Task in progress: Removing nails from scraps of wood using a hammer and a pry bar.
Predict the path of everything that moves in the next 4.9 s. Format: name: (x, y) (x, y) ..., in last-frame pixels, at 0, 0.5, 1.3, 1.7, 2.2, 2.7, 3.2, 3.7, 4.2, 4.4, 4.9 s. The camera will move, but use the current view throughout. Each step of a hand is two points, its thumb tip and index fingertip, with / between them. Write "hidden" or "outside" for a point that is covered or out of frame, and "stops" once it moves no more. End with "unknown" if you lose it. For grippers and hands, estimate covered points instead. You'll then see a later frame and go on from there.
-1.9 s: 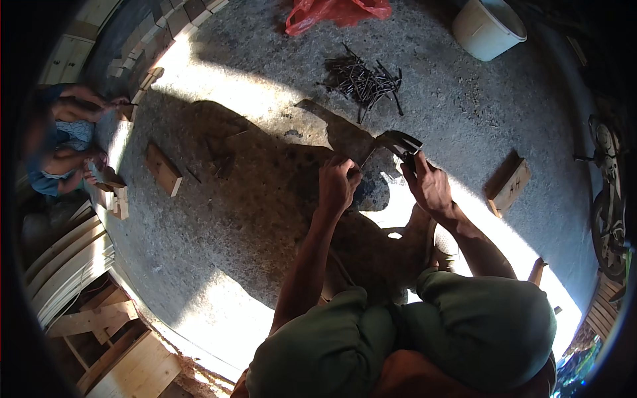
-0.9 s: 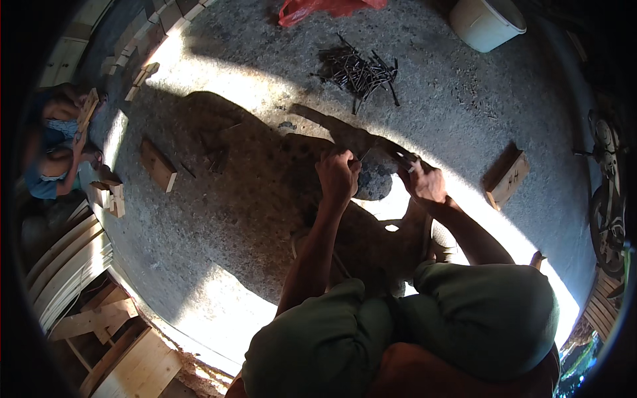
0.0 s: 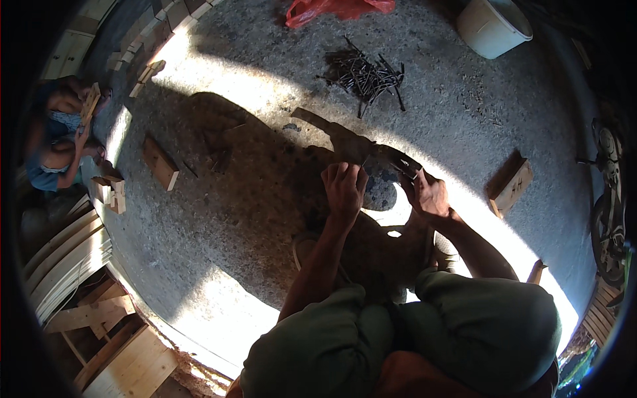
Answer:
claw hammer: (404, 173) (395, 173) (395, 166) (416, 184) (401, 224) (399, 206) (386, 169) (387, 156) (395, 143) (384, 168) (387, 146)
long dark nail: (365, 160) (364, 154) (363, 152) (362, 150) (359, 153) (354, 150) (360, 150) (356, 151) (359, 151) (360, 158) (362, 156)
left hand: (363, 172)/(360, 170) (361, 172)/(356, 163) (360, 168)/(356, 162) (352, 168)/(347, 161) (358, 174)/(353, 169) (351, 169)/(346, 165) (356, 168)/(354, 160) (355, 171)/(353, 163) stops
right hand: (405, 176)/(409, 167) (396, 176)/(400, 168) (396, 177)/(401, 162) (421, 193)/(420, 178) (408, 232)/(407, 223) (409, 200)/(409, 203) (392, 177)/(396, 148) (389, 167)/(390, 145) (395, 160)/(401, 138) (388, 175)/(391, 162) (393, 161)/(390, 137)

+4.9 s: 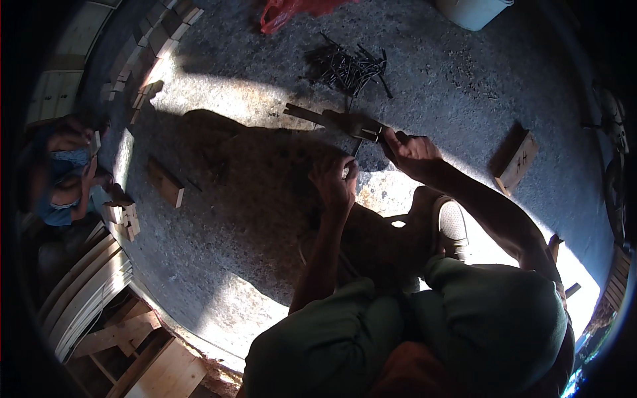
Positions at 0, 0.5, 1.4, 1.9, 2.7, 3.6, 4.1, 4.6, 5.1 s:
claw hammer: (379, 135) (385, 153) (402, 134) (391, 143) (389, 156) (407, 158) (389, 160) (418, 146) (431, 179)
right hand: (388, 150)/(381, 126) (394, 171)/(397, 160) (404, 149)/(410, 131) (397, 155)/(397, 139) (394, 164)/(393, 148) (407, 170)/(414, 157) (394, 167)/(396, 154) (415, 162)/(423, 143) (429, 195)/(438, 184)

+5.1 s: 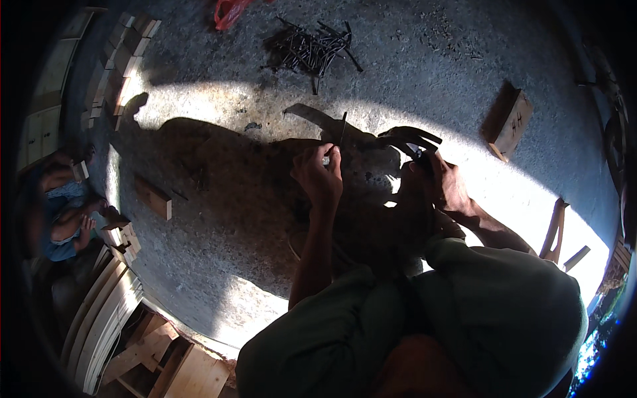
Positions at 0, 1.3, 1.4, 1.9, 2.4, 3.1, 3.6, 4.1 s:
claw hammer: (418, 152) (371, 140) (371, 147) (373, 121) (412, 126) (427, 136) (421, 135) (431, 133)
right hand: (418, 169)/(427, 157) (382, 148)/(374, 125) (379, 148)/(374, 129) (382, 135)/(379, 119) (409, 143)/(416, 129) (425, 149)/(430, 152) (421, 148)/(427, 147) (427, 144)/(433, 149)

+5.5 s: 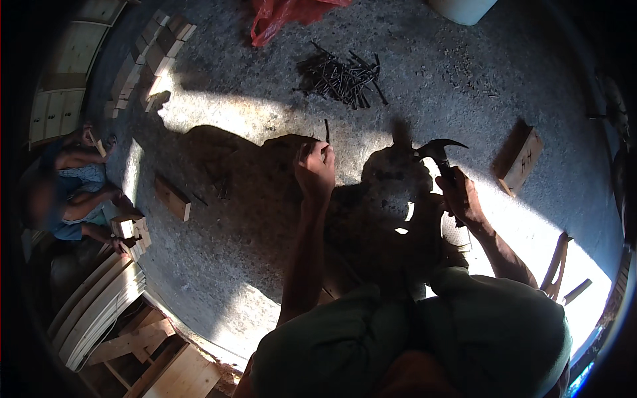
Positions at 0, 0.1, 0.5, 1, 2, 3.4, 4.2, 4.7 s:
claw hammer: (444, 167) (443, 166) (397, 150) (384, 152) (399, 165) (375, 182) (373, 180) (388, 175)
bent dark nail: (327, 133) (337, 140) (345, 158) (351, 156) (350, 171) stops
left hand: (331, 149)/(325, 146) (334, 156)/(330, 154) (337, 168)/(331, 163) (343, 166)/(340, 164) (341, 183)/(339, 179) (341, 187)/(337, 184) (342, 190)/(339, 186) (345, 190)/(342, 186)
right hand: (440, 180)/(445, 182) (439, 180)/(444, 182) (401, 166)/(409, 159) (386, 169)/(388, 150) (397, 181)/(402, 167) (382, 193)/(383, 176) (377, 188)/(380, 176) (386, 186)/(389, 176)

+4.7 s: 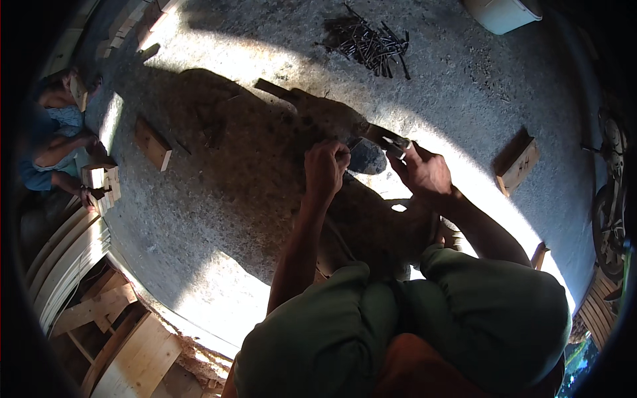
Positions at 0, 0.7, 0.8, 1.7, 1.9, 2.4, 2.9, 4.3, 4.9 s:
claw hammer: (399, 148) (396, 146) (394, 149) (401, 143) (409, 136) (396, 166) (444, 152) (470, 158) (470, 158)
wood block with protruding nails: (518, 166) (518, 166) (518, 166) (518, 166) (518, 166) (518, 166) (518, 166) (601, 265) hidden
left hand: (346, 158)/(345, 153) (352, 161)/(346, 152) (351, 164)/(346, 156) (352, 156)/(350, 154) (354, 156)/(352, 153) (344, 160)/(340, 156) (313, 166)/(309, 160) (298, 137)/(287, 124) unknown
right hand: (395, 159)/(400, 149) (398, 156)/(403, 144) (397, 163)/(402, 153) (405, 153)/(409, 139) (414, 152)/(418, 137) (393, 172)/(394, 157) (444, 162)/(446, 154) (581, 254)/(593, 236) unknown

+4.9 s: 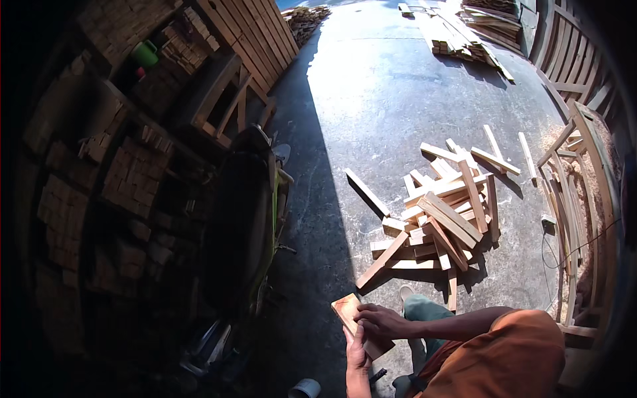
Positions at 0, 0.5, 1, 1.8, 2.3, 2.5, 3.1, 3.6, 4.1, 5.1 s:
wood block with protruding nails: (362, 326) (322, 152) (323, 18) (353, 18) (376, 3) (373, 4) outside outside outside outside
steel pry bar: hidden hidden hidden hidden (428, 8) (428, 8) (428, 8) (428, 8) (429, 8) outside
left hand: (361, 326)/(352, 313) (316, 150)/(316, 148) (323, 22)/(324, 22) (351, 20)/(352, 22) (378, 4)/(379, 6) (373, 6)/(375, 8) outside outside outside outside
right hand: (363, 322)/(358, 315) (363, 127)/(367, 129) (416, 138)/(421, 144) (410, 35)/(411, 38) (417, 9)/(417, 11) outside (422, 4)/(423, 6) (433, 13)/(434, 13) (434, 12)/(435, 13) outside

